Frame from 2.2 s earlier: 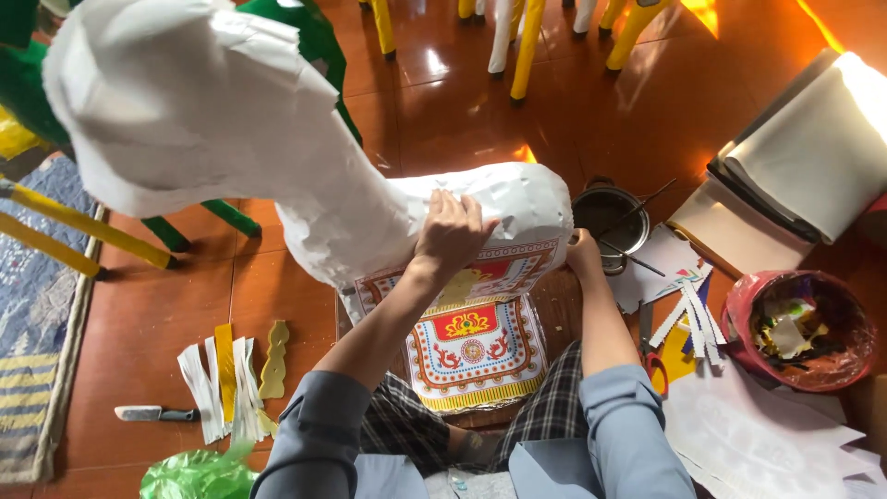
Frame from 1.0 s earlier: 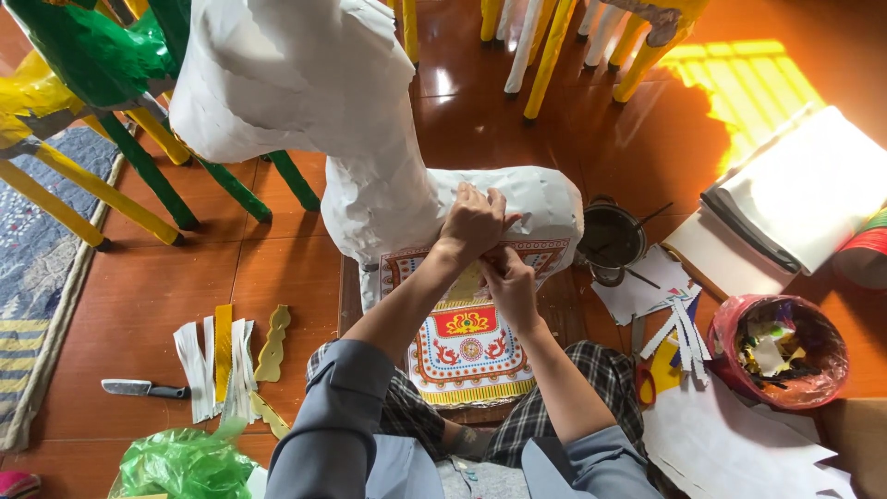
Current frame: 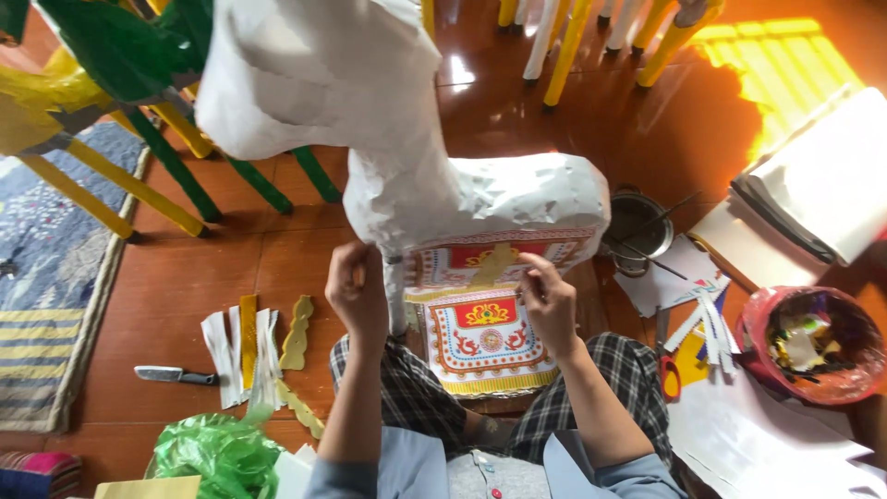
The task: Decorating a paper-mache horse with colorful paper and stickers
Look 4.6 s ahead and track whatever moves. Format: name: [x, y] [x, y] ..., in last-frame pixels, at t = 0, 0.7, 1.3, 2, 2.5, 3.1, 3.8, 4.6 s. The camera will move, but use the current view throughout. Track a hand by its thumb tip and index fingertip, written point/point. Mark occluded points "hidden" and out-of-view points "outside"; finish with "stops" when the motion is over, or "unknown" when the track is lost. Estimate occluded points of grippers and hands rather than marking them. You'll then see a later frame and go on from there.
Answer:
thin dark glue brush: [665, 212] [665, 212] [665, 212] [622, 280] [536, 243] [505, 236] [675, 185] [663, 209]
left hand: [380, 246]/[380, 245] [416, 256]/[408, 255] [411, 248]/[404, 245] [418, 247]/[412, 243] [415, 262]/[414, 261] [411, 259]/[408, 260] [406, 248]/[402, 244] [405, 242]/[395, 249]
right hand: [522, 276]/[520, 256] [423, 269]/[409, 244] [645, 258]/[637, 252] [620, 282]/[623, 279] [579, 255]/[568, 245] [557, 233]/[550, 228] [693, 235]/[690, 224] [453, 250]/[471, 176]

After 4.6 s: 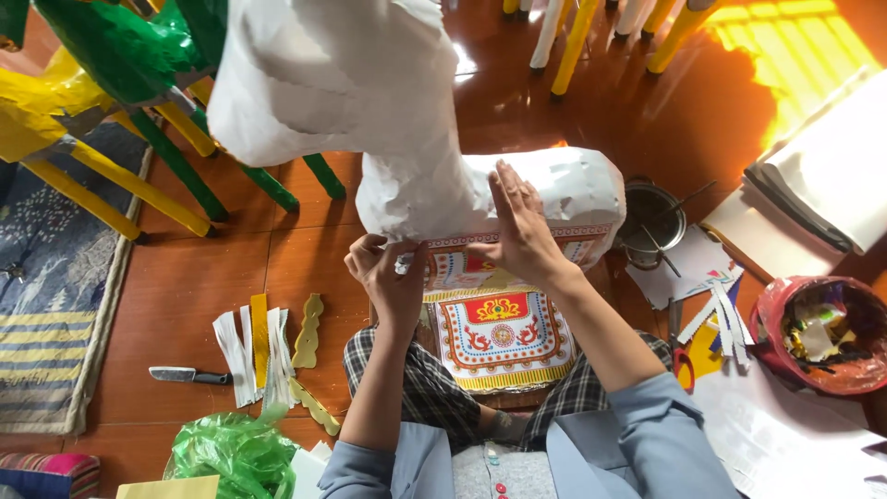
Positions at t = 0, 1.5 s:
left hand: [423, 242]/[414, 250] [434, 244]/[359, 188]
right hand: [471, 249]/[491, 175] [552, 262]/[556, 232]

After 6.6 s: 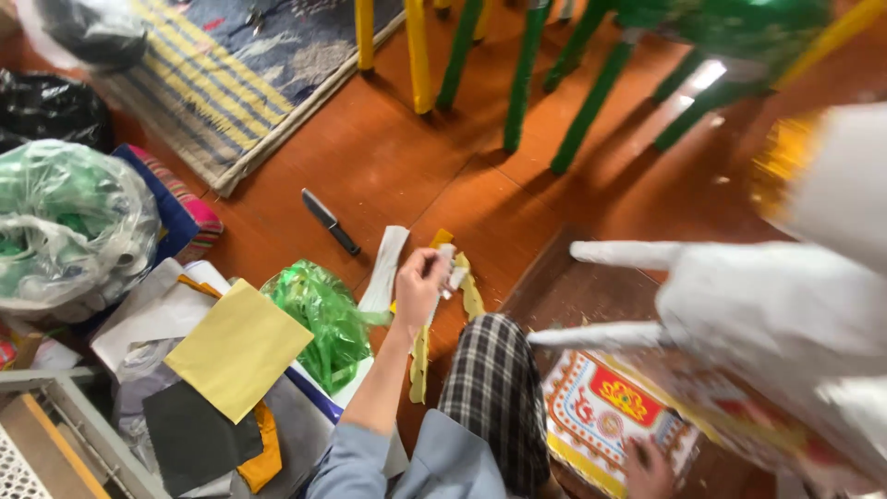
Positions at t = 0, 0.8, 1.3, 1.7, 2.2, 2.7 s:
white paper-mache horse: [776, 312] [776, 312] [853, 368] outside outside outside
white fringed paper strip: [441, 277] [756, 475] outside outside outside hidden
left hand: [446, 264]/[446, 261] [752, 453]/[757, 451] outside outside outside outside
right hand: [613, 429]/[612, 426] [800, 478]/[822, 487] outside outside outside outside

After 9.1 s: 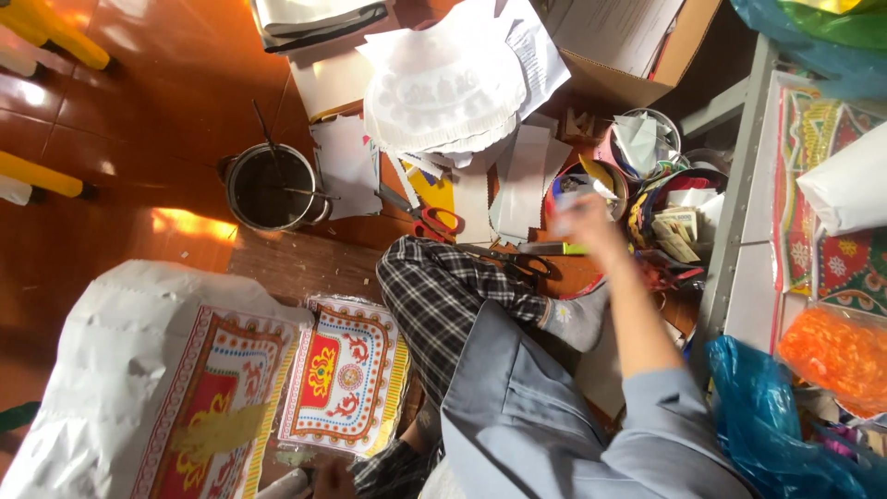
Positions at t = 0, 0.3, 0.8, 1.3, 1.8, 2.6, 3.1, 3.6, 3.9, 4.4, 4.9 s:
bunch of small patterned stickers: [565, 215] [349, 414] [323, 469] [325, 445] [344, 396] [336, 246] [362, 219] stops
left hand: [337, 461]/[341, 460] [349, 431]/[346, 406] [318, 492]/[306, 463] [322, 453]/[310, 448] [344, 419]/[319, 409] [362, 415]/[362, 403] [339, 458]/[336, 451] [338, 452]/[335, 445] [337, 451]/[333, 444] [333, 454]/[334, 449] outside
right hand: [550, 218]/[559, 205] [372, 441]/[352, 421] outside/[317, 483] [337, 442]/[329, 440] [348, 396]/[345, 389] [345, 241]/[345, 248] [394, 195]/[389, 204] [478, 199]/[472, 206] [603, 196]/[596, 198] [599, 183]/[599, 175] [367, 216]/[373, 228]

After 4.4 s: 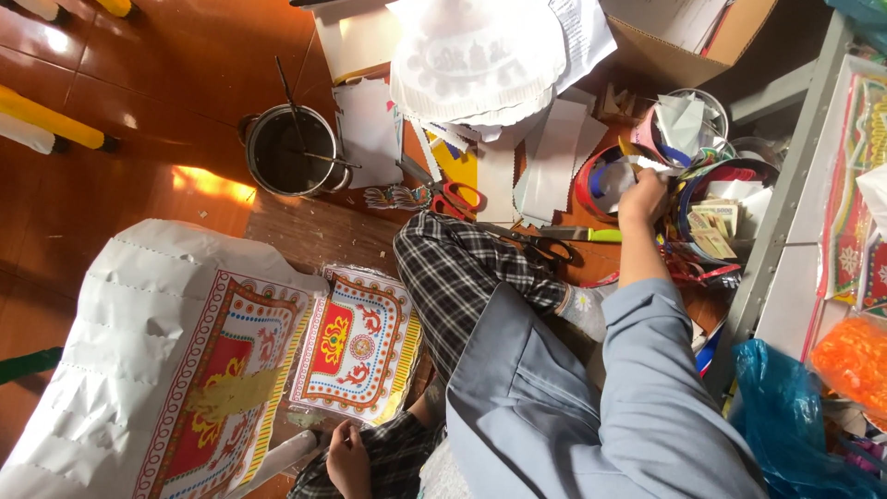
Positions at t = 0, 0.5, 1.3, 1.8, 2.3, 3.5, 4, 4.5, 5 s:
white paper-mache horse: [104, 388] [104, 388] [104, 388] [104, 388] [104, 388] [104, 388] [104, 388] [74, 370] [81, 372]
small colorful sticker: hidden hidden [387, 197] [282, 225] [266, 207] outside outside outside outside
left hand: [351, 428]/[352, 422] [310, 479]/[302, 472] [309, 487]/[303, 476] [310, 484]/[306, 474] [308, 485]/[312, 474] outside outside unknown
right hand: [644, 179]/[644, 170] [397, 197]/[402, 209] [386, 201]/[399, 207] [293, 215]/[289, 219] [262, 202]/[276, 213] outside outside outside unknown

